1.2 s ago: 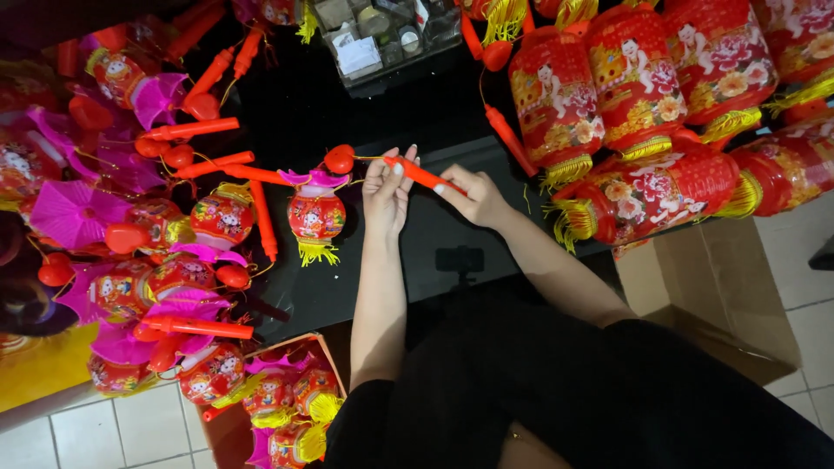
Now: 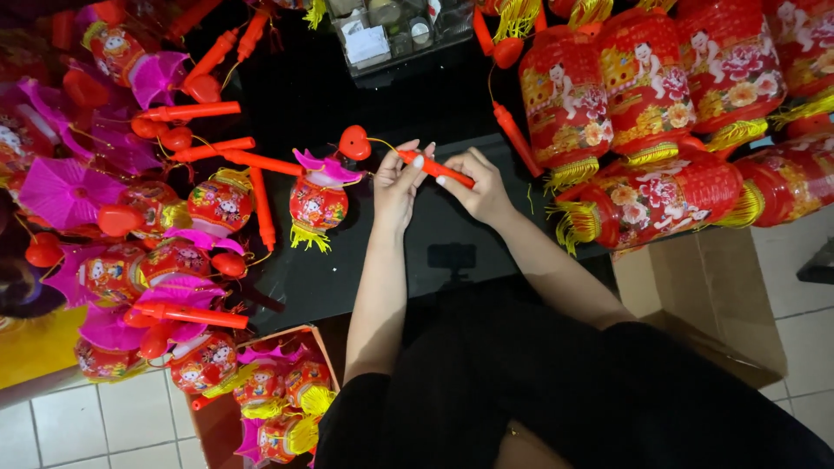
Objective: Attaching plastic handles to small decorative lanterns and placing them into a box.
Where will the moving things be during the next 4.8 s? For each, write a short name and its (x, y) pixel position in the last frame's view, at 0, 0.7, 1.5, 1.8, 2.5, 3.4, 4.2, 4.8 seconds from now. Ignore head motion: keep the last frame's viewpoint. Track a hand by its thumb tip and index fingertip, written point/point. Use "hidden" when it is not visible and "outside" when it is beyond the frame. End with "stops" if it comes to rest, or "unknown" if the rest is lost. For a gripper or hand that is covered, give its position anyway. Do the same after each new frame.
small red lantern with pink canopy and red handle: (318, 202) (319, 201) (323, 198) (324, 197) (324, 196) (324, 196) (350, 179) (401, 183)
left hand: (422, 161)/(416, 143) (428, 166)/(417, 141) (436, 176)/(430, 153) (439, 179)/(433, 155) (439, 176)/(433, 152) (435, 173)/(432, 152) (379, 190)/(325, 144) (372, 184)/(399, 174)
right hand: (440, 179)/(445, 171) (444, 178)/(443, 168) (446, 186)/(441, 182) (449, 181)/(438, 186) (446, 178)/(444, 191) (442, 175)/(443, 192) (458, 162)/(455, 184) (476, 154)/(459, 167)

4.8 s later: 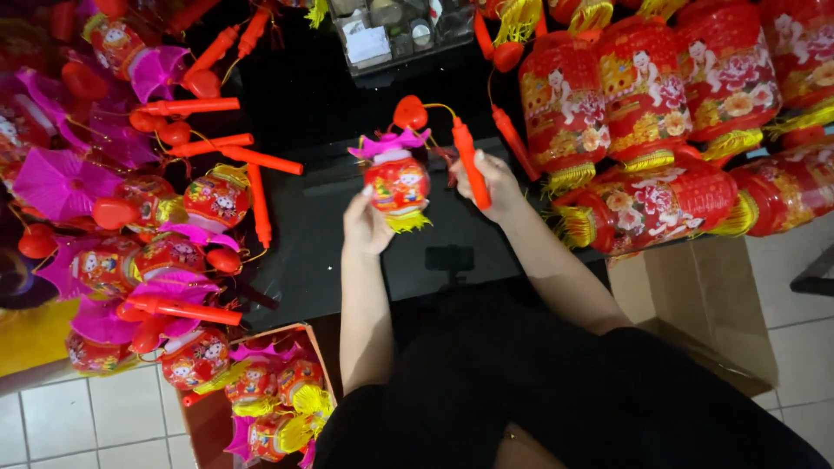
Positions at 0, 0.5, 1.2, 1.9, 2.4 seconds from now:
small red lantern with pink canopy and red handle: (396, 181) (421, 195) (429, 227) (449, 246) (439, 235)
left hand: (367, 181)/(394, 172) (406, 211)/(416, 180) (431, 271)/(408, 210) (441, 270)/(450, 288) (443, 281)/(425, 200)
right hand: (471, 153)/(455, 167) (459, 161)/(451, 172) (467, 228)/(468, 204) (513, 273)/(486, 263) (487, 232)/(492, 207)

